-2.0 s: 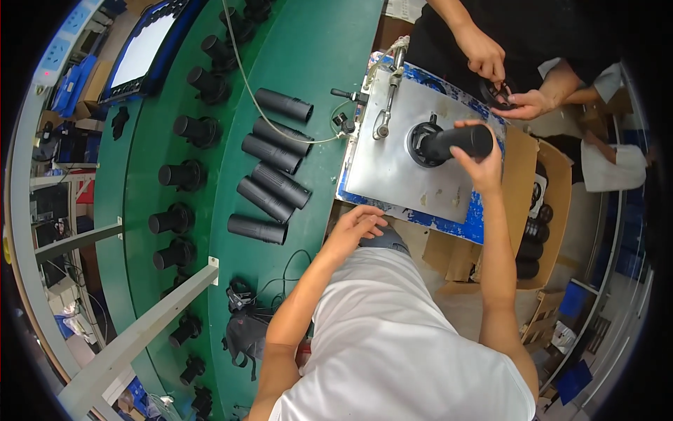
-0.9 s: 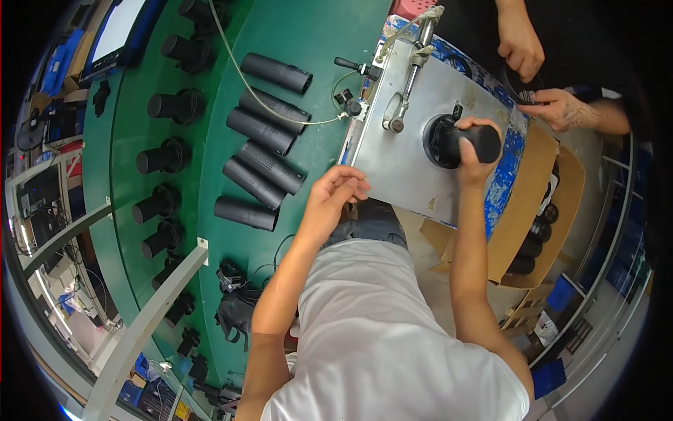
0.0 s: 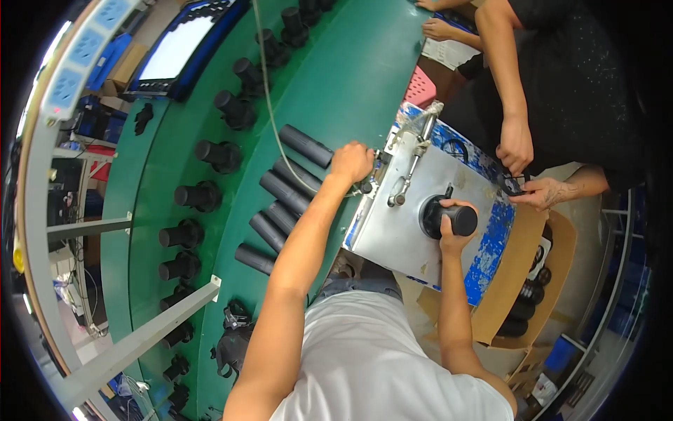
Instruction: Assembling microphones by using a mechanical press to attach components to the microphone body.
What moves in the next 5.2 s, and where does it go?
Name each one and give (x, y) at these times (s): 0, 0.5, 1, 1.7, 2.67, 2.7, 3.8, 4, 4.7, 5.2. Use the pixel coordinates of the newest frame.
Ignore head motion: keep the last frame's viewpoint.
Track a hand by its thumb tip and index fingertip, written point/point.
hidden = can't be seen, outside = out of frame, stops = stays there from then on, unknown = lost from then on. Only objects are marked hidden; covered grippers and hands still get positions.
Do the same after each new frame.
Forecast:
black perforated microphone body: (454, 219) (353, 278) (161, 305) (172, 336) (175, 282) (176, 280) (255, 273) (265, 264) (254, 263) (264, 263)
black ring shock mount: (434, 216) (328, 282) (169, 353) (187, 366) (184, 333) (184, 332) (321, 300) (327, 296) (322, 293) (322, 282)
left hand: (370, 152)/(361, 154) (356, 283)/(341, 244) (149, 322)/(141, 263) (168, 357)/(157, 286) (198, 299)/(157, 250) (198, 297)/(158, 249) (272, 324)/(208, 274) (275, 322)/(214, 272) (266, 311)/(217, 260) (258, 315)/(224, 262)
right hand: (444, 216)/(459, 203) (336, 315)/(335, 259) (362, 266)/(356, 244) (352, 268)/(346, 253) (352, 265)/(347, 251) (352, 266)/(346, 251) (313, 306)/(310, 254) (316, 292)/(315, 249) (304, 303)/(307, 241) (338, 260)/(314, 241)

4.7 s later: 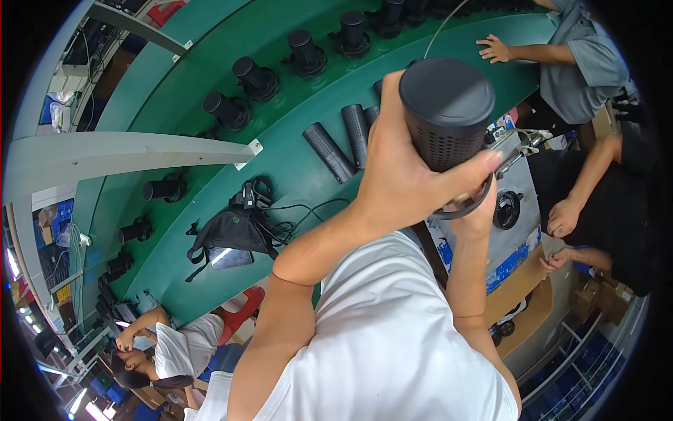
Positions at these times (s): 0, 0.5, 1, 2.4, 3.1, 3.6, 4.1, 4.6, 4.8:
black perforated microphone body: (447, 121) (444, 131) (472, 132) (470, 141) (476, 151) (475, 146) (518, 166) (515, 164) (467, 111)
black ring shock mount: (460, 196) (463, 185) (478, 194) (497, 190) (506, 202) (513, 199) (498, 217) (485, 220) hidden
left hand: (492, 163)/(441, 87) (490, 160)/(446, 95) (508, 172)/(472, 60) (528, 194)/(500, 79) (529, 205)/(510, 87) (516, 191)/(507, 87) (531, 184)/(538, 99) (531, 209)/(551, 121) (474, 142)/(464, 75)
right hand: (454, 192)/(461, 145) (490, 175)/(465, 149) (490, 223)/(459, 168) (457, 208)/(482, 167) (479, 225)/(499, 169) (475, 224)/(507, 175) (517, 225)/(491, 171) (515, 184)/(505, 143) (455, 174)/(443, 163)

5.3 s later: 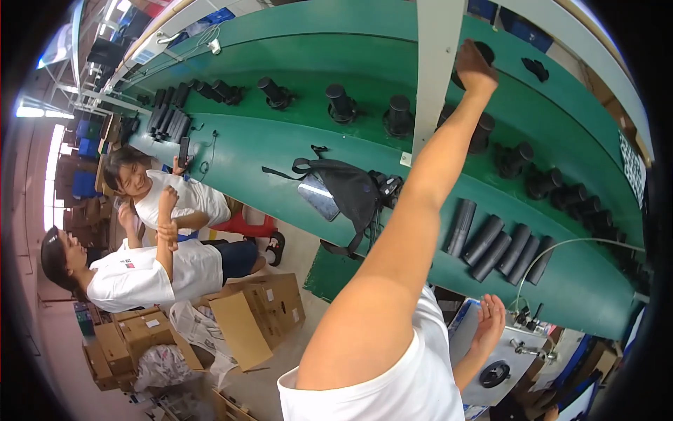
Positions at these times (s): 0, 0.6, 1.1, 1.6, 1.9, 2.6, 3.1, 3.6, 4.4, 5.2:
black perforated microphone body: (475, 61) (464, 112) (453, 93) stops
black perforated microphone body: (483, 240) (483, 240) (483, 240) (483, 240) (491, 238) (506, 260) (510, 377) (494, 393) (497, 386) (497, 386)
left hand: (486, 62)/(467, 41) (462, 77)/(443, 61) (508, 247)/(522, 233) (496, 291)/(501, 290) (477, 257)/(483, 242) (498, 269)/(511, 241) (487, 353)/(511, 342) (492, 349)/(479, 354) (477, 337)/(472, 340) (517, 321)/(518, 322)
right hand: (498, 305)/(495, 297) (497, 304)/(493, 297) (468, 365)/(472, 359) (452, 407)/(453, 406) (467, 404)/(470, 401) (500, 361)/(506, 354) (498, 406)/(521, 382) (482, 414)/(502, 406) (500, 381)/(502, 390) (496, 382)/(505, 387)

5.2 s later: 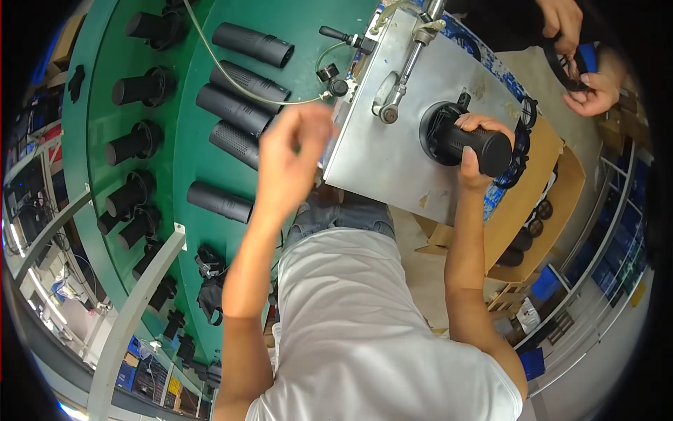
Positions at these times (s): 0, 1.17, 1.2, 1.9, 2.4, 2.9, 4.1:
black perforated microphone body: (473, 145) (142, 213) (107, 217) (114, 145) (112, 157) (102, 168) hidden
black perforated microphone body: (220, 202) (220, 202) (220, 202) (220, 202) (220, 202) (219, 203) (420, 253)
black ring shock mount: (443, 133) hidden hidden (124, 147) (119, 158) (112, 167) hidden
left hand: (324, 125)/(331, 113) (174, 224)/(122, 194) (135, 219)/(102, 198) (109, 137)/(94, 147) (107, 145)/(89, 153) (223, 182)/(191, 198) (376, 233)/(389, 230)
right hand: (464, 148)/(486, 124) (199, 286)/(146, 196) (200, 273)/(152, 183) (336, 201)/(330, 171) (321, 214)/(314, 186) (315, 223)/(308, 196) (454, 291)/(457, 229)

